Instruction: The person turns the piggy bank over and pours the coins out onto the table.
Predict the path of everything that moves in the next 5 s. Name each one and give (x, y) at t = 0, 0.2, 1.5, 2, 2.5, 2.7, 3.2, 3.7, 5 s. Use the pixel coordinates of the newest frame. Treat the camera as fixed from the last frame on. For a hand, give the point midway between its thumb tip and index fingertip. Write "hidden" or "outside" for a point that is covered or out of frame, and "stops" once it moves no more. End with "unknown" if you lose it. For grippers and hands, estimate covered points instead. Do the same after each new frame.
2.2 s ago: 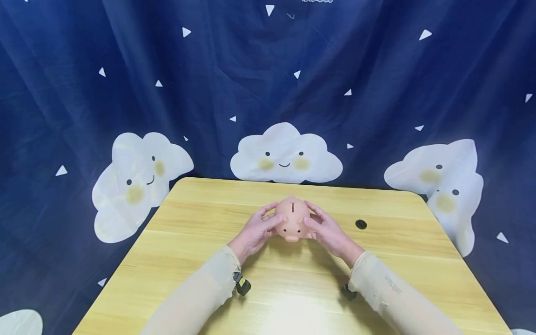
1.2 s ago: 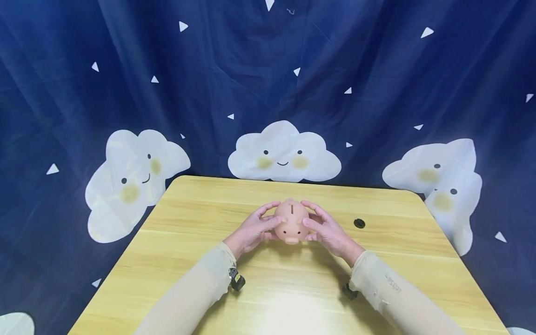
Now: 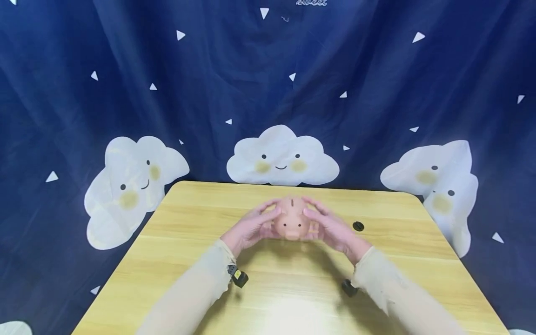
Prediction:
pink piggy bank: (291, 218) (296, 203) (291, 230) stops
left hand: (281, 206) (283, 198) (279, 218) (280, 218) (284, 214) (283, 218) (281, 218) (286, 211) (282, 220)
right hand: (302, 205) (305, 199) (300, 217) (301, 217) (304, 214) (304, 217) (301, 217) (306, 210) (303, 217)

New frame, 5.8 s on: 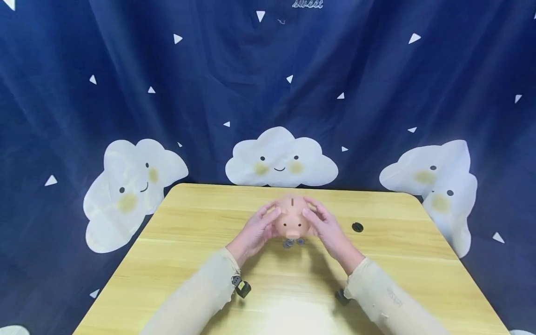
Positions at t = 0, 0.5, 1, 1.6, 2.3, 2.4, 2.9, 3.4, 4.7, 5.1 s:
pink piggy bank: (291, 217) (291, 231) (295, 205) (292, 233) (290, 232) (290, 232) (293, 219) (295, 225) stops
left hand: (279, 206) (279, 219) (281, 200) (279, 222) (277, 221) (277, 221) (281, 207) (282, 214) stops
right hand: (302, 205) (301, 216) (308, 200) (301, 219) (300, 218) (300, 218) (304, 205) (306, 212) stops

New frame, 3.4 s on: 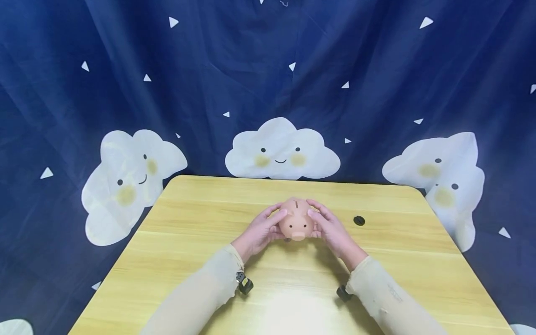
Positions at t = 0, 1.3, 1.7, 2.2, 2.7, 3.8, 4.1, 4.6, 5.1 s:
pink piggy bank: (296, 220) (293, 223) (294, 221) (294, 221) (296, 202) (295, 224) (296, 227) (295, 217) (292, 225)
left hand: (284, 208) (282, 210) (282, 210) (283, 212) (283, 196) (285, 213) (284, 217) (286, 204) (281, 215)
right hand: (308, 206) (304, 207) (306, 208) (305, 208) (309, 195) (306, 210) (305, 214) (308, 208) (303, 210)

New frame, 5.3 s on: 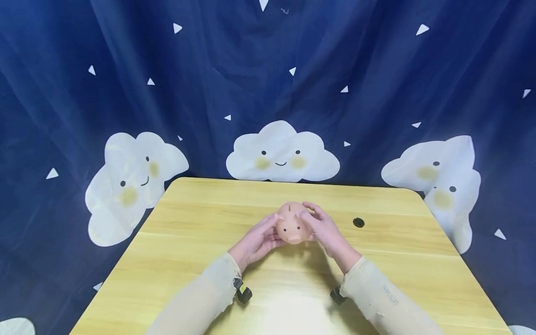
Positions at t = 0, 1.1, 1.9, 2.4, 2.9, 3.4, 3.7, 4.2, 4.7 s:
pink piggy bank: (293, 222) (297, 205) (293, 223) (295, 220) (296, 216) (294, 229) (293, 230) (293, 225) (291, 195)
left hand: (280, 215) (285, 200) (282, 210) (282, 213) (283, 204) (282, 219) (282, 220) (282, 214) (277, 185)
right hand: (300, 208) (311, 200) (304, 207) (308, 210) (307, 202) (305, 215) (304, 215) (304, 210) (304, 183)

